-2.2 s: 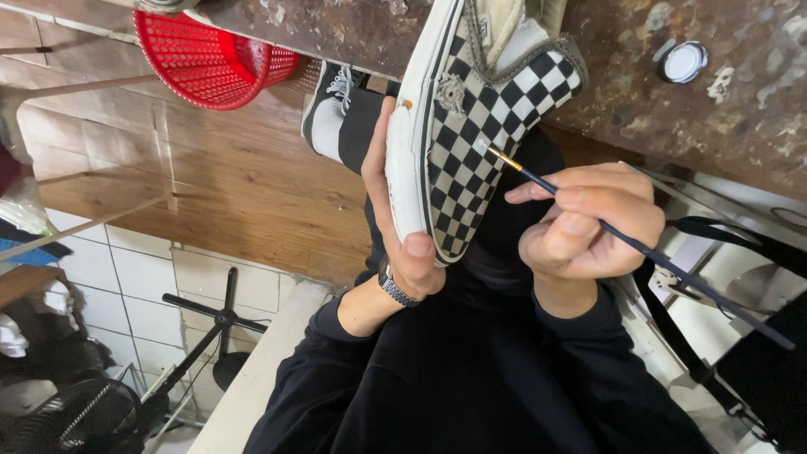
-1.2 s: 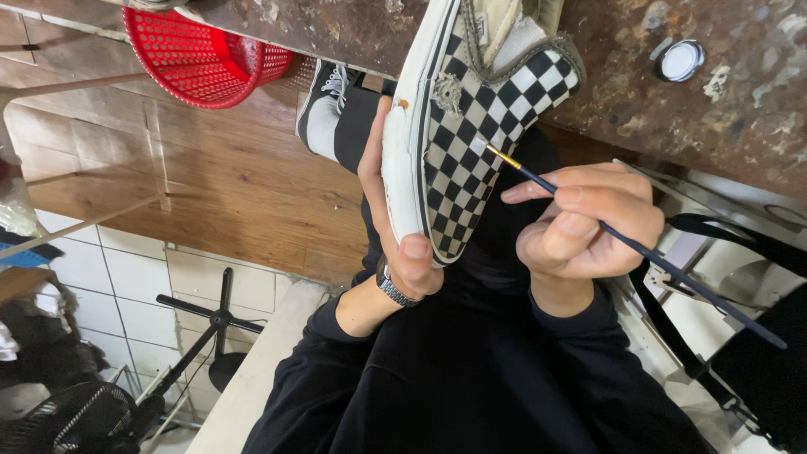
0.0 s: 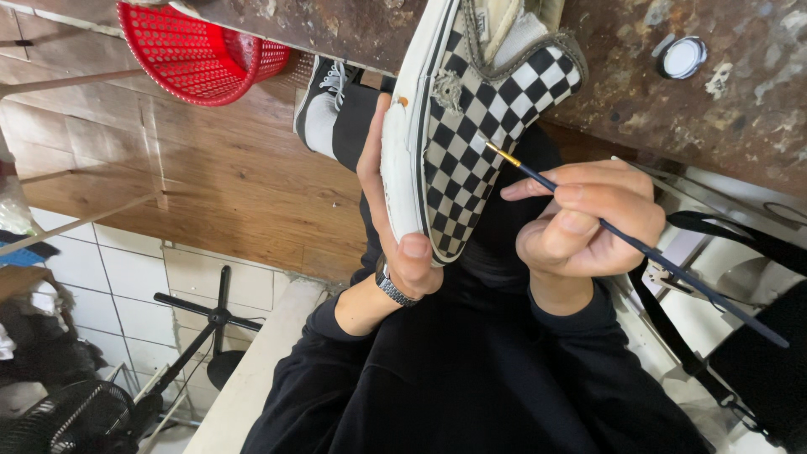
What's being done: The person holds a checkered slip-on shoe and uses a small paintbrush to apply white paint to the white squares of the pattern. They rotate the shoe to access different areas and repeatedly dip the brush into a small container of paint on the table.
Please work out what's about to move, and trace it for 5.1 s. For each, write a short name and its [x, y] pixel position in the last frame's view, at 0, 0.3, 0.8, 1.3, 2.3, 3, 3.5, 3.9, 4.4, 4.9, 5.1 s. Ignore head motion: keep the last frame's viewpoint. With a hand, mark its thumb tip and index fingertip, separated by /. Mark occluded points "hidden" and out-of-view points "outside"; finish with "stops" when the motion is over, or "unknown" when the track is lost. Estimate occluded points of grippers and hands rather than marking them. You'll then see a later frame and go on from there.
checkered slip-on shoe: [484, 91] [484, 91] [483, 91] [483, 91] [482, 90] [482, 91] [481, 90] [482, 90] [419, 75] [438, 99] [410, 108]
thin blue paintbrush: [628, 238] [627, 237] [634, 242] [634, 247] [635, 249] [628, 243] [627, 246] [634, 246] [691, 270] [743, 299] [801, 268]
left hand: [416, 244]/[376, 117] [416, 246]/[376, 117] [416, 246]/[376, 117] [415, 245]/[376, 118] [414, 243]/[375, 117] [414, 244]/[374, 117] [414, 244]/[375, 118] [415, 243]/[375, 115] [309, 138]/[406, 93] [352, 172]/[401, 122] [407, 241]/[390, 122]
right hand: [596, 195]/[574, 191] [594, 199]/[574, 189] [598, 195]/[576, 190] [602, 197]/[576, 193] [602, 196]/[572, 196] [595, 200]/[571, 190] [591, 192]/[566, 193] [602, 197]/[573, 190] [687, 271]/[665, 224] [734, 287]/[705, 250] [791, 246]/[792, 212]

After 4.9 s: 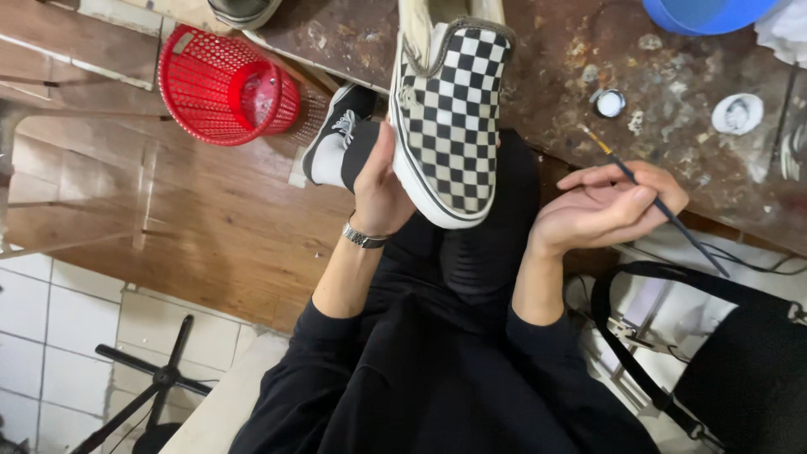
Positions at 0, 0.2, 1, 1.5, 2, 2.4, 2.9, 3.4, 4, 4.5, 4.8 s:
checkered slip-on shoe: [451, 76] [431, 86] [383, 92] [376, 105] [362, 112] stops
thin blue paintbrush: [654, 199] [693, 200] [691, 144] [655, 179] [536, 194] [533, 197] [530, 196] [528, 198] [526, 199] stops
left hand: [385, 125]/[424, 93] [420, 182]/[411, 105] [433, 192]/[415, 139] [352, 169]/[378, 123] [340, 183]/[368, 131] [341, 185]/[390, 135] [339, 191]/[376, 139] [339, 190]/[375, 138] [336, 193]/[379, 141] [370, 187]/[379, 137] [368, 190]/[376, 138]
right hand: [647, 188]/[628, 173] [684, 185]/[679, 162] [672, 126]/[656, 118] [652, 172]/[642, 149] [519, 178]/[515, 175] [510, 179]/[507, 177] [507, 180]/[505, 176] [507, 180]/[501, 177] [504, 183]/[501, 181] [495, 189]/[492, 184] [494, 194]/[491, 188]

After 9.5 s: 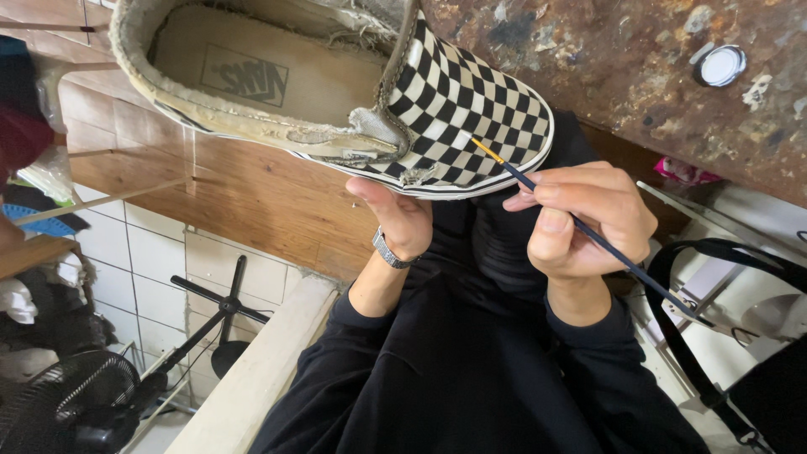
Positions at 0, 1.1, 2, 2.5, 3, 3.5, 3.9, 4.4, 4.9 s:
checkered slip-on shoe: [361, 92] hidden hidden [363, 94] [364, 95] [386, 97] [436, 118] [427, 123] [427, 130]
thin blue paintbrush: [583, 226] [582, 233] [581, 233] [588, 224] [591, 221] [709, 195] outside outside outside
right hand: [539, 210]/[538, 195] [538, 217]/[537, 206] [538, 219]/[538, 205] [564, 208]/[554, 195] [565, 199]/[555, 186] [722, 195]/[693, 167] outside outside/[800, 84] outside/[794, 74]

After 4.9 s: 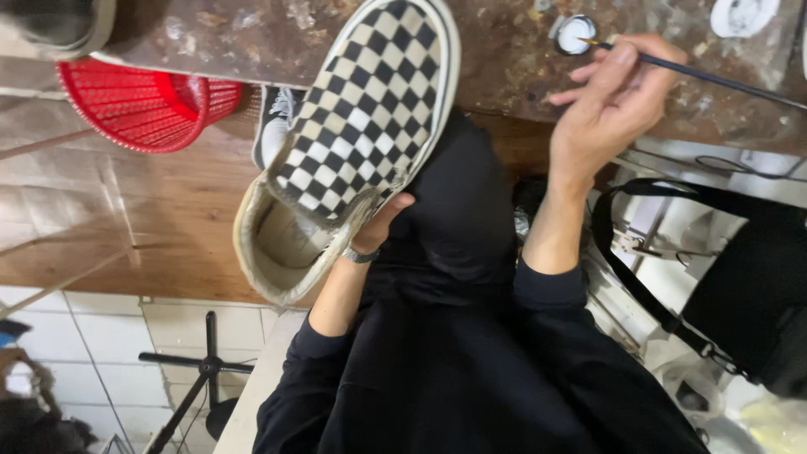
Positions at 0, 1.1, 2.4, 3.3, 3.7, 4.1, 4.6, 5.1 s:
checkered slip-on shoe: [345, 149] [365, 156] [365, 159] [367, 159] [366, 159] [366, 159] [365, 156] [364, 150]
thin blue paintbrush: [691, 73] [492, 217] [497, 220] [497, 219] [498, 221] [501, 221] [503, 220] [528, 222]
left hand: [407, 197]/[374, 185] [425, 206]/[387, 188] [404, 199]/[398, 196] [391, 210]/[392, 188] [399, 204]/[383, 185] [405, 202]/[381, 178] [412, 199]/[386, 172] [418, 193]/[395, 165]
right hand: [634, 52]/[623, 42] [461, 195]/[455, 182] [456, 200]/[449, 186] [459, 199]/[453, 184] [457, 198]/[453, 185] [459, 200]/[455, 188] [460, 200]/[455, 189] [504, 206]/[493, 196]

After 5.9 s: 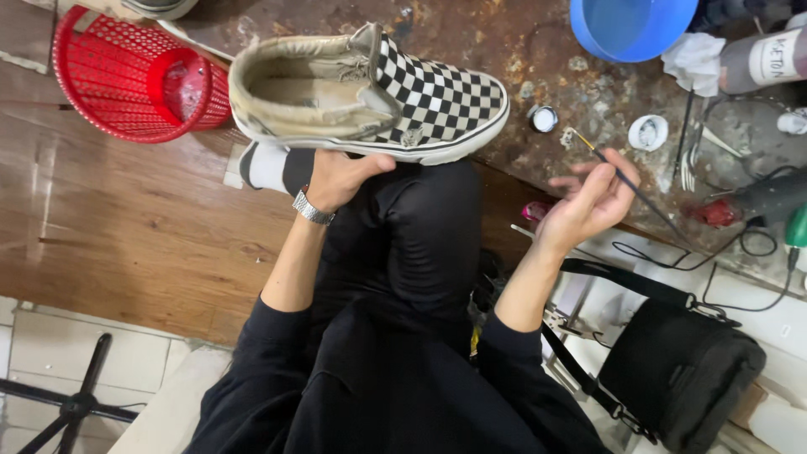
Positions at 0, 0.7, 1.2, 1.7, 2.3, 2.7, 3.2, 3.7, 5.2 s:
checkered slip-on shoe: [368, 101] [362, 116] [369, 135] [379, 162] stops
thin blue paintbrush: [630, 187] [641, 147] [651, 164] [584, 174] [544, 182] [542, 185] [541, 190] [542, 191] [548, 190]
left hand: [398, 160]/[374, 120] [372, 174]/[372, 133] [374, 193]/[380, 154] [393, 234]/[400, 196] [403, 230]/[402, 193] stops
right hand: [609, 168]/[609, 155] [590, 129]/[601, 121] [630, 146]/[652, 140] [576, 170]/[625, 142] [502, 168]/[550, 158] [497, 170]/[546, 162] [493, 175]/[544, 165] [489, 178]/[543, 170] [497, 176]/[549, 168]

